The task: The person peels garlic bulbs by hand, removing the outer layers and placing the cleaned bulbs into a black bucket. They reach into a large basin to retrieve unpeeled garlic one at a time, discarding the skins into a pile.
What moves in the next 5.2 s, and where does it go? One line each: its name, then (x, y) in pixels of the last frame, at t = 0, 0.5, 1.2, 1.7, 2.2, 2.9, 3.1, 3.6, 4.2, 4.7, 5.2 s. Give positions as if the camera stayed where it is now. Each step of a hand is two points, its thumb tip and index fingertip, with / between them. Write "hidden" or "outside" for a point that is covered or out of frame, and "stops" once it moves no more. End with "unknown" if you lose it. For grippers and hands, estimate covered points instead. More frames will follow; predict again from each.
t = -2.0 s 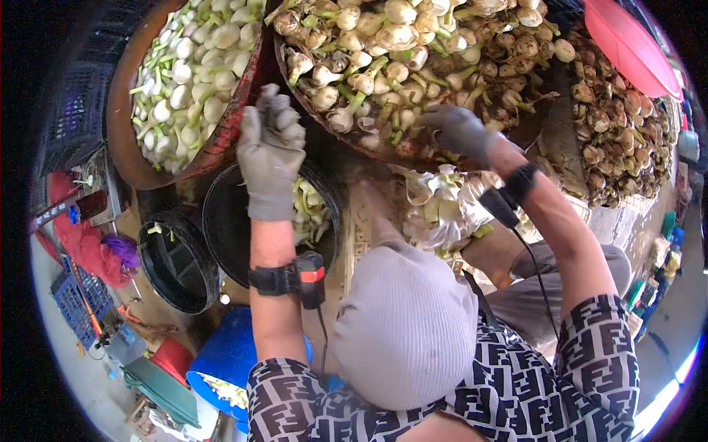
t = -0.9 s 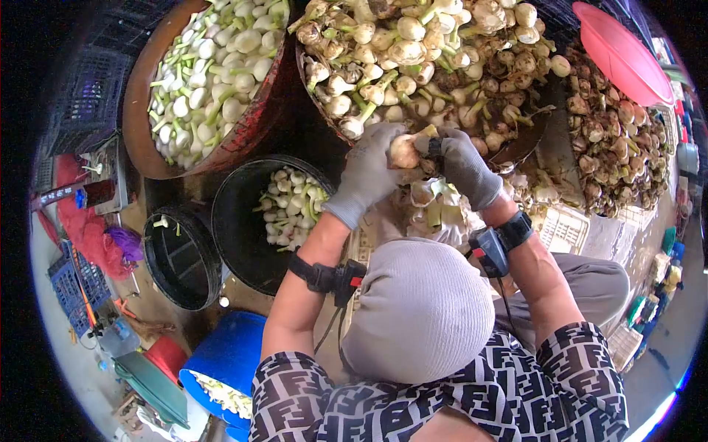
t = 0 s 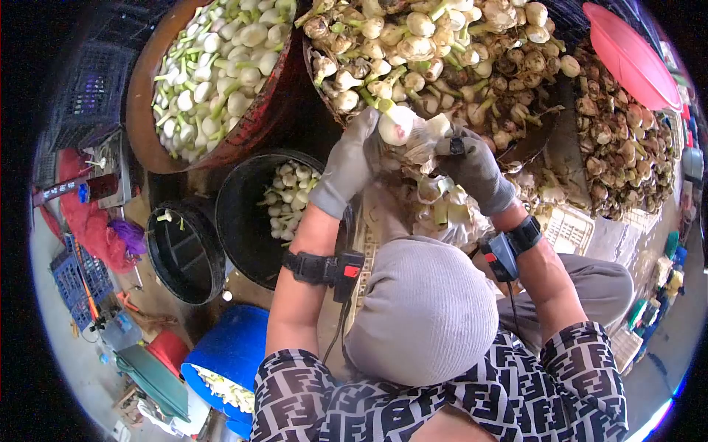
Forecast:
garlic bulb with pinkish-brown skin: (396, 125) (380, 139) hidden hidden hidden hidden hidden hidden hidden hidden hidden
garlic bulb with long green stem: hidden hidden hidden (411, 139) (409, 143) (388, 122) (392, 130) (381, 140) (406, 158) (324, 101) hidden
left hand: (374, 111)/(399, 112) (365, 114)/(392, 106) (283, 106)/(318, 92) (419, 158)/(408, 110) (425, 163)/(404, 122) (372, 110)/(393, 121) (388, 109)/(377, 114) (367, 120)/(368, 118) (403, 146)/(394, 138) (285, 102)/(297, 87) (276, 92)/(298, 80)
right hand: (436, 157)/(432, 146) (475, 167)/(472, 160) (419, 137)/(410, 131) (444, 133)/(435, 120) (424, 134)/(425, 144) (431, 155)/(430, 139) (429, 152)/(426, 144) (467, 196)/(462, 181) (430, 163)/(434, 150) (459, 200)/(459, 197) (429, 134)/(429, 126)

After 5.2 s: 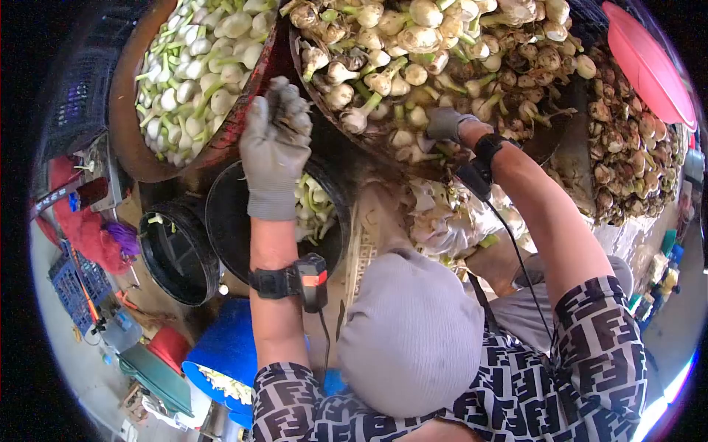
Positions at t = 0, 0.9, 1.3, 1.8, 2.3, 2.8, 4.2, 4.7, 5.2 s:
small garlic bulb with green stem: hidden (417, 152) (407, 147) (395, 137) (404, 141) (406, 159) hidden hidden hidden
cream garlic bulb with green stem: hidden hidden hidden hidden hidden hidden (408, 154) (411, 157) (392, 140)
left hand: (255, 100)/(281, 83) (424, 171)/(413, 127) (425, 167)/(406, 131) (400, 134)/(395, 120) (379, 120)/(381, 114) (377, 146)/(383, 130) (422, 180)/(404, 120) (423, 179)/(406, 122) (387, 135)/(391, 127)
right hand: (431, 133)/(431, 123) (433, 143)/(429, 142) (435, 153)/(425, 136) (422, 160)/(419, 140) (434, 169)/(426, 150) (478, 198)/(483, 174) (457, 134)/(433, 140) (429, 155)/(427, 156) (419, 158)/(414, 142)

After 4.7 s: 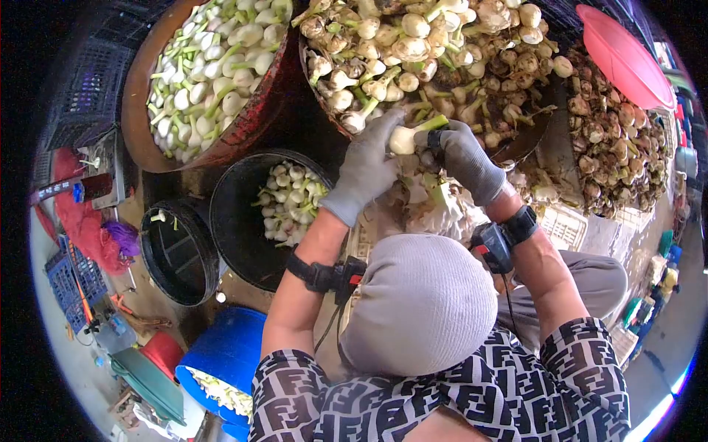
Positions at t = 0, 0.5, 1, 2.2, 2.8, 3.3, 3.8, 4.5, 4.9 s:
cream garlic bulb with green stem: (404, 140) (388, 126) (390, 138) hidden hidden hidden hidden hidden hidden
large white garlic bulb: hidden hidden hidden (413, 120) (414, 130) (400, 122) (399, 127) (407, 161) (356, 113)
left hand: (415, 159)/(399, 110) (384, 119)/(387, 117) (389, 116)/(389, 119) (388, 136)/(380, 104) (432, 151)/(409, 103) (392, 108)/(407, 113) (383, 104)/(383, 114) (390, 158)/(393, 136) (321, 108)/(340, 95)
right hand: (420, 138)/(418, 141) (411, 142)/(406, 129) (416, 157)/(411, 151) (434, 120)/(430, 103) (425, 117)/(424, 120) (429, 132)/(425, 121) (438, 145)/(432, 137) (483, 162)/(488, 157) (473, 218)/(472, 192)

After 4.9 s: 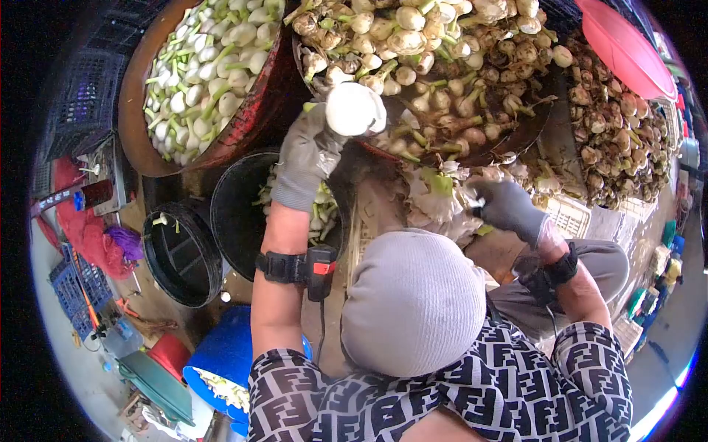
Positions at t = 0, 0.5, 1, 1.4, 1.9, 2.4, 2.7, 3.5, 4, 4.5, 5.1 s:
large white garlic bulb: (351, 109) (373, 118) (367, 104) (219, 68) hidden hidden hidden hidden hidden hidden hidden
cream garlic bulb with green stem: hidden hidden hidden hidden (397, 135) (398, 132) (393, 133) (385, 129) (404, 133) (218, 63) hidden
left hand: (315, 106)/(335, 92) (346, 111)/(350, 108) (335, 100)/(348, 96) (232, 87)/(257, 75) (324, 100)/(338, 97) (412, 151)/(388, 103) (412, 153)/(388, 108) (363, 101)/(378, 114) (403, 120)/(397, 114) (215, 93)/(244, 67) (316, 92)/(331, 84)
right hand: (474, 212)/(473, 186) (439, 176)/(434, 169) (391, 124)/(391, 115) (423, 108)/(414, 91) (418, 124)/(412, 118) (408, 121)/(404, 118) (414, 136)/(413, 136) (430, 148)/(425, 138) (452, 148)/(455, 135) (485, 196)/(475, 176) (465, 121)/(458, 111)

